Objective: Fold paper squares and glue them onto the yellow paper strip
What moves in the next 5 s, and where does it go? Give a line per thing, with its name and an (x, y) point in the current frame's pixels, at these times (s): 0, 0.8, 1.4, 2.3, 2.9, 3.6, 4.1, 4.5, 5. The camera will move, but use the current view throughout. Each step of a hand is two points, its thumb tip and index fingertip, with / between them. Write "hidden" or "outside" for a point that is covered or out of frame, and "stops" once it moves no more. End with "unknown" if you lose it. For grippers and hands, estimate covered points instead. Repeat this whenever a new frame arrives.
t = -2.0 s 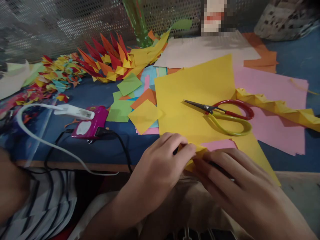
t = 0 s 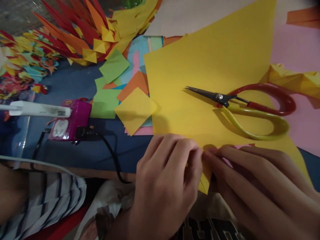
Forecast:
small folded yellow paper: (204, 170) (197, 164) (201, 171) (203, 168) (200, 166) (201, 166) (201, 168) (197, 164) (204, 158)
left hand: (194, 151)/(197, 156) (195, 171)/(192, 156) (181, 163)/(197, 155) (199, 147)/(202, 152) (184, 156)/(198, 149) (192, 165)/(198, 156) (185, 168)/(200, 155) (197, 184)/(197, 166) (193, 159)/(201, 146)
right hand: (220, 183)/(211, 159) (217, 173)/(209, 157) (208, 193)/(208, 189) (221, 173)/(213, 160) (220, 173)/(207, 156) (219, 168)/(204, 158) (218, 166)/(207, 159) (217, 175)/(209, 160) (227, 171)/(212, 162)

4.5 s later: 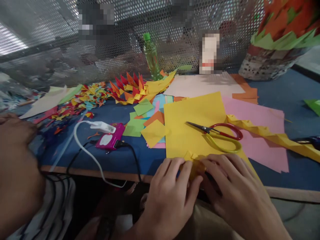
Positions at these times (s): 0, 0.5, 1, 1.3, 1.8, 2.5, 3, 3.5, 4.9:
small folded yellow paper: (194, 165) (198, 163) (199, 165) (198, 168) (199, 167) (199, 167) (198, 168) (194, 167) (192, 172)
left hand: (194, 175)/(194, 165) (192, 163)/(196, 155) (191, 162)/(195, 156) (192, 166)/(195, 162) (193, 156)/(191, 162) (191, 152)/(189, 160) (189, 167)/(198, 156) (188, 167)/(189, 156) (190, 158)/(191, 160)
right hand: (207, 174)/(201, 163) (213, 171)/(203, 164) (217, 176)/(200, 164) (213, 182)/(200, 168) (213, 174)/(203, 165) (211, 174)/(201, 162) (211, 174)/(203, 162) (207, 175)/(203, 167) (204, 178)/(197, 169)

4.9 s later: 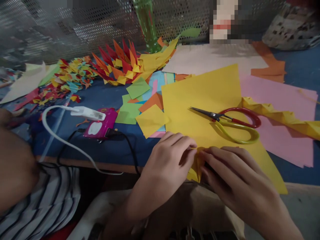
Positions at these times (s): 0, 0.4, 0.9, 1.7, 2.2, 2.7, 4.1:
small folded yellow paper: (195, 165) (195, 165) (192, 163) (194, 162) (198, 157) (197, 155) (201, 162)
left hand: (194, 149)/(196, 153) (194, 150)/(197, 152) (178, 159)/(191, 155) (187, 153)/(186, 154) (189, 151)/(190, 148) (187, 153)/(190, 151) (193, 172)/(197, 165)
right hand: (208, 171)/(202, 162) (209, 170)/(201, 162) (204, 169)/(203, 155) (206, 166)/(207, 146) (209, 165)/(207, 145) (213, 155)/(206, 154) (223, 176)/(210, 167)

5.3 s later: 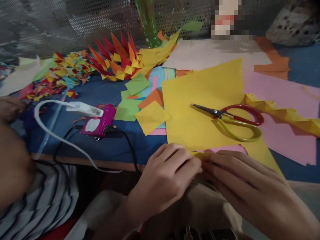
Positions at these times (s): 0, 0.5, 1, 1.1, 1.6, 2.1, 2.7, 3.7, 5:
small folded yellow paper: (200, 159) (202, 158) (200, 158) (201, 158) (200, 154) (201, 157) (202, 162) (206, 165) (197, 147)
left hand: (196, 167)/(197, 166) (196, 163)/(197, 162) (196, 161)/(197, 164) (195, 160)/(196, 164) (196, 155)/(193, 160) (195, 152)/(195, 152) (194, 172)/(197, 158) (194, 172)/(200, 166) (188, 138)/(188, 141)
right hand: (222, 178)/(205, 170) (215, 168)/(208, 161) (216, 163)/(209, 160) (215, 164)/(209, 160) (211, 159)/(209, 159) (214, 163)/(207, 158) (210, 180)/(206, 168) outside unknown

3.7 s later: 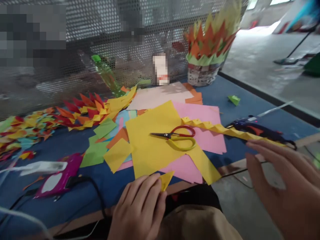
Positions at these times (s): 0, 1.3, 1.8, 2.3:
small folded yellow paper: (164, 181) (153, 169) (150, 172) (150, 172)
long yellow folded paper strip: (227, 131) hidden hidden (183, 124)
left hand: (158, 193)/(162, 185) (148, 164)/(151, 166) (225, 107)/(263, 77) (137, 119)/(148, 114)

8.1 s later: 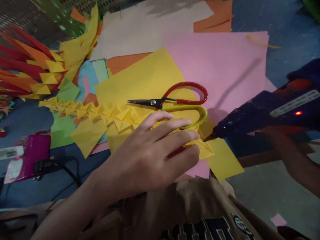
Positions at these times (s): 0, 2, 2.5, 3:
long yellow folded paper strip: (120, 117) (106, 116) (90, 121) (64, 125)
left hand: (191, 160)/(193, 155) (189, 159)/(196, 155) (193, 138)/(194, 133) (174, 116)/(174, 116)

